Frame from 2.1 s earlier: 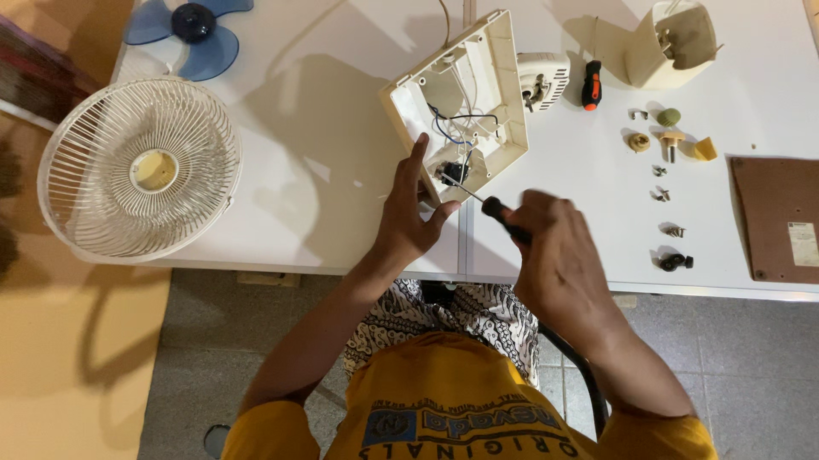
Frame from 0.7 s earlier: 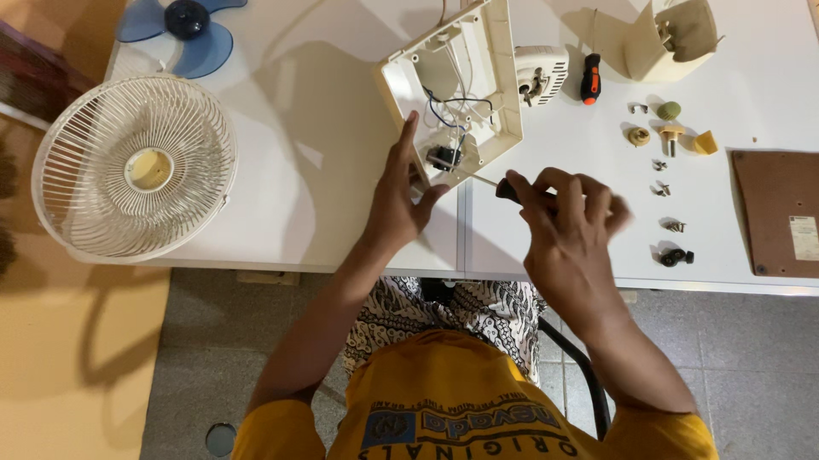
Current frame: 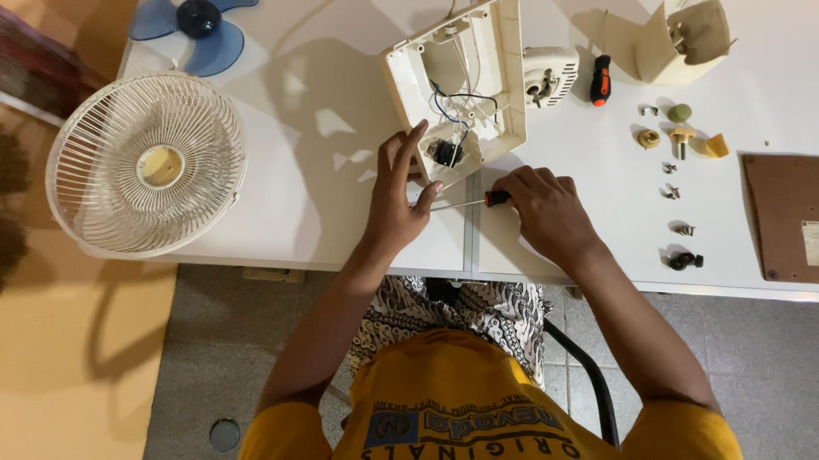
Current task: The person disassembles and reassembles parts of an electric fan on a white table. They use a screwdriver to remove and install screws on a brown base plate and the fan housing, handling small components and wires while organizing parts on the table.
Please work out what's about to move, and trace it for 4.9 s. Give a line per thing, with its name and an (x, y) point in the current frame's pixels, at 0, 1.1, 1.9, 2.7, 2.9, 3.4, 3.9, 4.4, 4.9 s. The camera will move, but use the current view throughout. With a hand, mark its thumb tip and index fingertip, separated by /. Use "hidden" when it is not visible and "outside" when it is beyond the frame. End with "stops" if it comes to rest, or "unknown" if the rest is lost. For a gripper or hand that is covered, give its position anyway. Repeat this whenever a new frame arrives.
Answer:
long screwdriver with black handle: (489, 199) (523, 195) stops
small metal screw: hidden hidden hidden (435, 163) (456, 167) (624, 205) (668, 222) (664, 219) (660, 215)
left hand: (442, 184)/(423, 127) (441, 188)/(421, 128) (441, 189)/(420, 129) (437, 174)/(431, 157) (458, 179)/(450, 160) (628, 215)/(637, 204) (674, 225)/(682, 222) (678, 224)/(677, 220) (681, 213)/(679, 209)
right hand: (512, 201)/(500, 189) (434, 154)/(444, 154) (441, 160)/(441, 155) (447, 169)/(441, 161) (472, 174)/(465, 163) (644, 206)/(688, 179) (749, 226)/(747, 213) (743, 228)/(740, 222) (731, 228)/(732, 218)

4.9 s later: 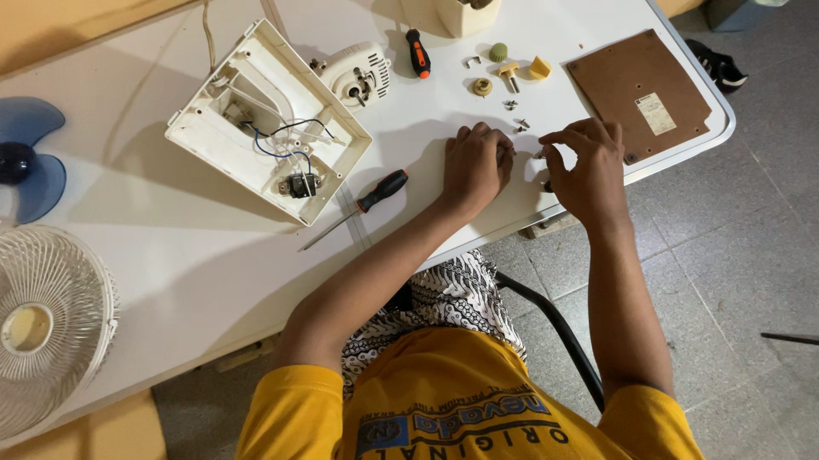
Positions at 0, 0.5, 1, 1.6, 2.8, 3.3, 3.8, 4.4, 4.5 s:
long screwdriver with black handle: (363, 204) (363, 204) (363, 204) (358, 206) (338, 211) (340, 217) (336, 211) (317, 219) (333, 212)
left hand: (508, 154)/(505, 151) (495, 156)/(493, 143) (329, 192)/(322, 180) (255, 205)/(205, 171) (296, 217)/(234, 178) (277, 224)/(235, 177) (277, 226)/(232, 176) (278, 223)/(234, 175) (280, 225)/(241, 174)
right hand: (549, 150)/(546, 141) (526, 148)/(522, 138) (368, 215)/(348, 174) (369, 220)/(357, 198) (341, 215)/(340, 204) (343, 222)/(356, 222) (346, 218)/(341, 189) (310, 261)/(329, 207) (345, 218)/(348, 183)

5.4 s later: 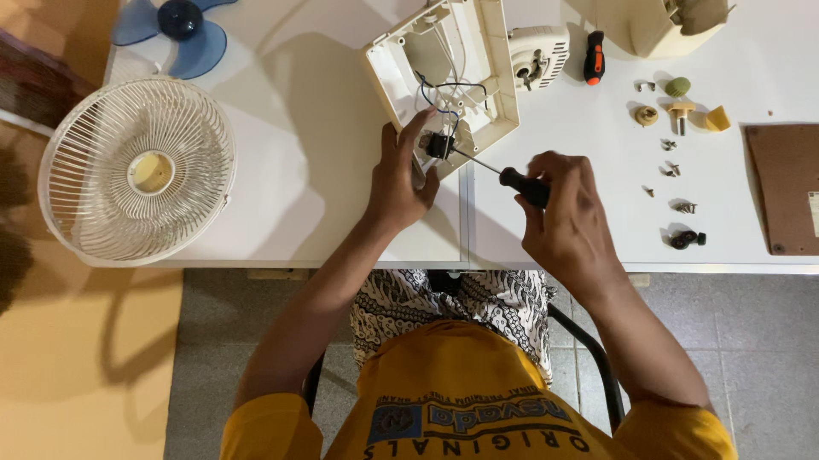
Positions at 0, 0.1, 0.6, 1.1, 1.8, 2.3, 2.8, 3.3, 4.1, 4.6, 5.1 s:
long screwdriver with black handle: (508, 176) (506, 179) (509, 178) (515, 174) (506, 177) (513, 178) (588, 145) (588, 156) stops
left hand: (429, 169)/(426, 110) (429, 169)/(427, 111) (432, 170)/(428, 110) (432, 168)/(428, 109) (430, 169)/(429, 109) (433, 170)/(430, 109) (434, 162)/(418, 106) (558, 211)/(584, 170) (525, 188)/(533, 160) (420, 163)/(409, 130) (420, 165)/(412, 135)
right hand: (523, 190)/(541, 166) (518, 193)/(523, 179) (526, 187)/(535, 172) (530, 187)/(540, 169) (518, 189)/(518, 180) (538, 188)/(523, 178) (600, 158)/(607, 147) (598, 166)/(606, 166) (545, 161)/(555, 142) (452, 160)/(463, 158) (455, 163)/(461, 156)

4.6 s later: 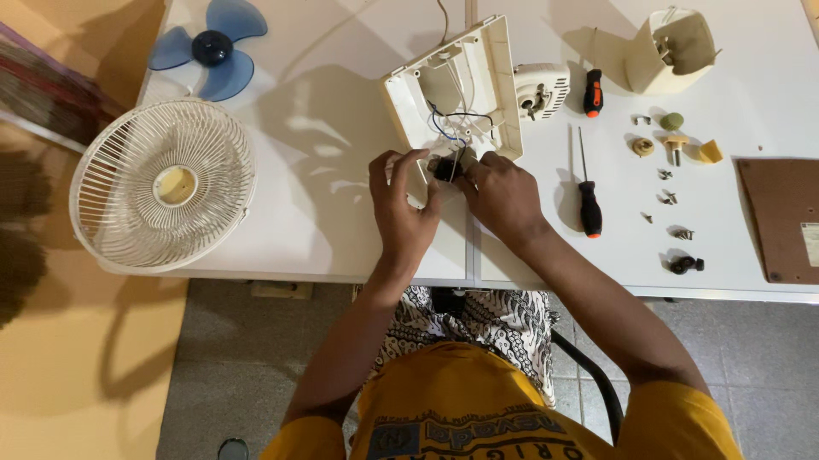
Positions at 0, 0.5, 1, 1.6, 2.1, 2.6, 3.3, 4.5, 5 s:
small metal screw: hidden hidden hidden (473, 185) (635, 188) (677, 206) (673, 209) hidden hidden
left hand: (432, 181)/(422, 151) (431, 183)/(425, 156) (434, 184)/(426, 157) (471, 197)/(465, 180) (618, 211)/(626, 189) (658, 212)/(665, 211) (650, 210)/(660, 208) (658, 211)/(664, 209) (669, 211)/(666, 209)
right hand: (461, 180)/(471, 178) (464, 183)/(469, 177) (471, 177)/(468, 171) (484, 189)/(480, 179) (648, 193)/(648, 185) (689, 212)/(692, 203) (686, 212)/(685, 210) stops

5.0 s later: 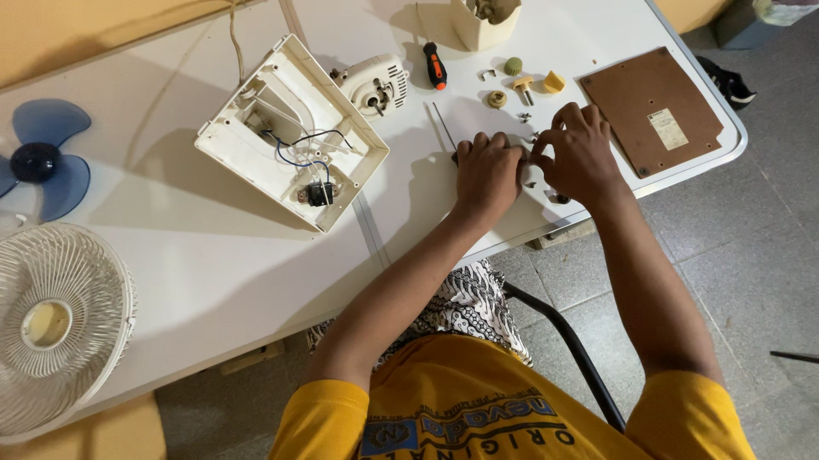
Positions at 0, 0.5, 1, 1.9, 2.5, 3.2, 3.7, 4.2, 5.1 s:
cream fan base housing: (293, 133) (293, 133) (293, 133) (293, 133) (293, 133) (293, 133) (293, 133) (270, 147) (255, 141)
black switch with wires: (319, 193) (319, 193) (319, 193) (319, 193) (319, 193) (319, 193) (319, 193) (319, 193) (282, 196)
small metal screw: hidden hidden hidden hidden (521, 169) (519, 169) (505, 176) (490, 184) (490, 184)
left hand: (520, 165)/(517, 164) (515, 166)/(514, 166) (514, 171)/(516, 168) (510, 170)/(510, 168) (466, 187)/(465, 172) (448, 199)/(447, 186) (419, 204)/(415, 193) (267, 225)/(221, 211) (240, 231)/(226, 205)
right hand: (536, 162)/(538, 153) (542, 186)/(552, 180) (538, 173)/(544, 175) (534, 169)/(534, 163) (531, 173)/(532, 164) (528, 179)/(530, 169) (486, 174)/(478, 159) (336, 199)/(318, 178) (288, 219)/(271, 201)

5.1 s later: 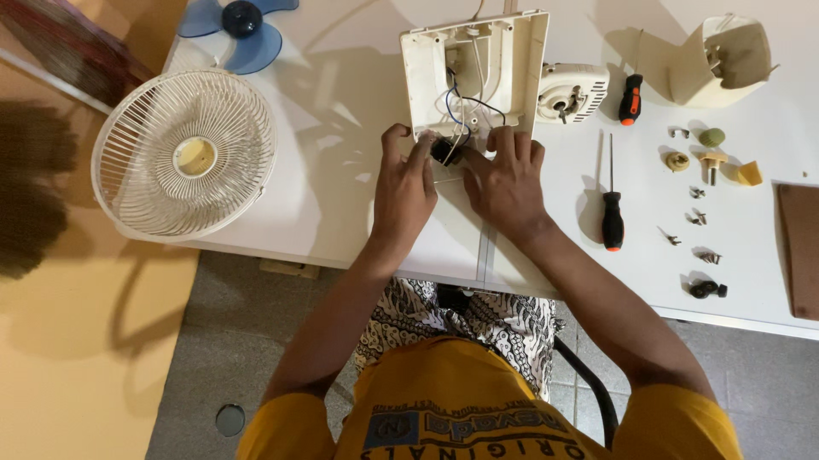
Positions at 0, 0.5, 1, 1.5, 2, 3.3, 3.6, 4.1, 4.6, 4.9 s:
cream fan base housing: (473, 92) (473, 91) (479, 89) (483, 93) (483, 93) (461, 105) (458, 105) (456, 110) (454, 101) (458, 94)
black switch with wires: (445, 151) (447, 153) (451, 157) (461, 156) (458, 124) (431, 150) (421, 134) (419, 77) (426, 84) (429, 87)
left hand: (421, 164)/(426, 136) (428, 157)/(425, 142) (436, 164)/(437, 142) (452, 174)/(454, 142) (460, 139)/(451, 121) (428, 157)/(427, 137) (431, 149)/(421, 118) (418, 98)/(416, 68) (426, 105)/(420, 86) (427, 105)/(424, 83)
right hand: (468, 174)/(465, 152) (461, 172)/(465, 153) (458, 187)/(474, 159) (470, 178)/(484, 161) (534, 124)/(520, 126) (507, 131)/(514, 125) (515, 92)/(519, 88) (494, 95)/(501, 88) (462, 120)/(454, 107) (476, 132)/(457, 97)

